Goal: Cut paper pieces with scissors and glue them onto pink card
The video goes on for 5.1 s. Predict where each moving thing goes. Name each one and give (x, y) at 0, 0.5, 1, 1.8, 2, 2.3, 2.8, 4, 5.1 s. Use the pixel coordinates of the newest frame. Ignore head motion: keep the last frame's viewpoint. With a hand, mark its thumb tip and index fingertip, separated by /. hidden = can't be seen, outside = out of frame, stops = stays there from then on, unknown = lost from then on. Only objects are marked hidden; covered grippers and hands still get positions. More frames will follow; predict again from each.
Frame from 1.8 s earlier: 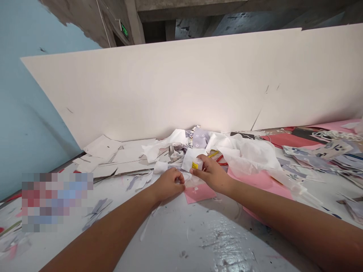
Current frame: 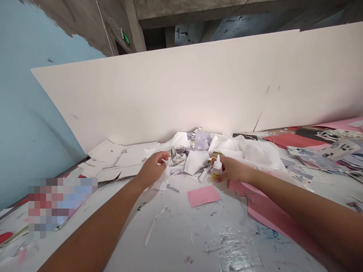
small white tissue paper piece: (162, 178) (163, 178) (162, 178) (166, 181) (171, 175) (184, 174) (188, 176) (197, 216) (197, 174)
left hand: (166, 163)/(169, 159) (162, 164)/(161, 168) (160, 166)/(162, 154) (163, 170)/(174, 164) (169, 165)/(173, 157) (178, 163)/(178, 153) (176, 166)/(176, 162) (193, 188)/(187, 198) (184, 169)/(180, 174)

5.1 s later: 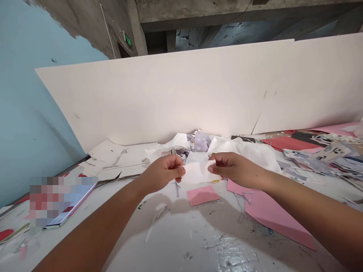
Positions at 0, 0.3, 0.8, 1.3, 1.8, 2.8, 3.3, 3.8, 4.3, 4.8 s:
small white tissue paper piece: (198, 173) (204, 186) (205, 192) stops
left hand: (185, 168)/(181, 173) (191, 181)/(187, 185) (193, 190)/(188, 191) (190, 192)/(188, 193) (188, 193)/(186, 195) (185, 183)/(186, 181) (197, 198)/(200, 196) (196, 197)/(199, 196) (197, 198)/(200, 199) (197, 197)/(201, 194)
right hand: (210, 167)/(216, 171) (214, 179)/(218, 183) (214, 183)/(220, 185) (213, 187)/(217, 188) (213, 186)/(216, 188) (215, 181)/(215, 182) (214, 192)/(209, 191) (214, 193)/(212, 195) stops

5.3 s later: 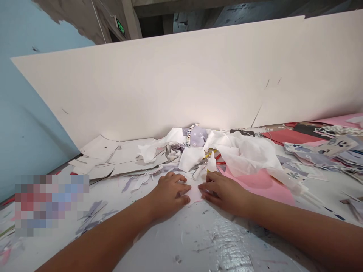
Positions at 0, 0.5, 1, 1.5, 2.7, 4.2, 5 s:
left hand: (188, 197)/(193, 195) (182, 185)/(184, 184) (184, 191)/(185, 196) (186, 191)/(188, 192) (192, 195)/(194, 197) (183, 198)/(182, 192) (194, 194)/(195, 196)
right hand: (204, 194)/(200, 193) (208, 187)/(208, 194) (209, 188)/(210, 195) (207, 191)/(205, 194) (202, 196)/(198, 194) (211, 196)/(207, 189) (201, 192)/(198, 194)

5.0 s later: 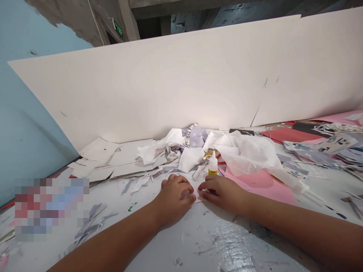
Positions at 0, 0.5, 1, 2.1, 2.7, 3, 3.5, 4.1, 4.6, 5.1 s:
left hand: (194, 195)/(196, 197) (192, 197)/(193, 195) (188, 200)/(186, 195) (181, 196)/(181, 203) (180, 196)/(181, 200) (181, 194)/(181, 200) (181, 198)/(181, 198) (183, 197)/(182, 193) (194, 195)/(191, 202) (194, 197)/(191, 201)
right hand: (201, 193)/(199, 195) (203, 198)/(199, 193) (209, 198)/(206, 190) (213, 190)/(213, 196) (212, 190)/(212, 195) (212, 189)/(213, 195) (213, 193)/(211, 194) (212, 195)/(207, 191) (200, 197)/(196, 194) (202, 198)/(198, 193)

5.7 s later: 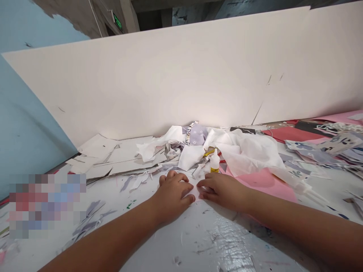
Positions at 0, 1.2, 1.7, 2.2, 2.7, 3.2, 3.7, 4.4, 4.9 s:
left hand: (193, 195)/(191, 200) (186, 196)/(184, 199) (183, 195)/(179, 200) (189, 194)/(191, 199) (194, 196)/(194, 199) (194, 197)/(196, 194) (193, 198)/(195, 190) (193, 195)/(195, 191) (189, 199)/(190, 191)
right hand: (201, 194)/(200, 193) (212, 192)/(210, 192) (212, 194)/(209, 193) (207, 194)/(204, 194) (203, 196)/(199, 193) (205, 196)/(202, 191) (205, 197)/(201, 189) (203, 195)/(200, 190) (209, 196)/(205, 191)

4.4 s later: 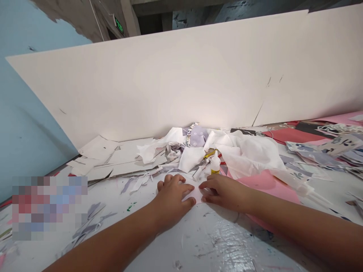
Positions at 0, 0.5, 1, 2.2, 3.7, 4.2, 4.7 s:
small white tissue paper piece: (197, 193) (198, 192) (197, 192) (198, 192) (195, 177) (193, 198) (194, 199)
left hand: (194, 197)/(196, 193) (190, 201)/(191, 193) (183, 193)/(187, 197) (192, 203)/(195, 206) (184, 182)/(183, 173) (187, 182)/(182, 171) (191, 184)/(183, 171)
right hand: (204, 197)/(201, 192) (210, 198)/(206, 193) (213, 190)/(212, 194) (208, 202)/(202, 201) (210, 182)/(212, 189) (204, 183)/(207, 184) (202, 183)/(206, 183)

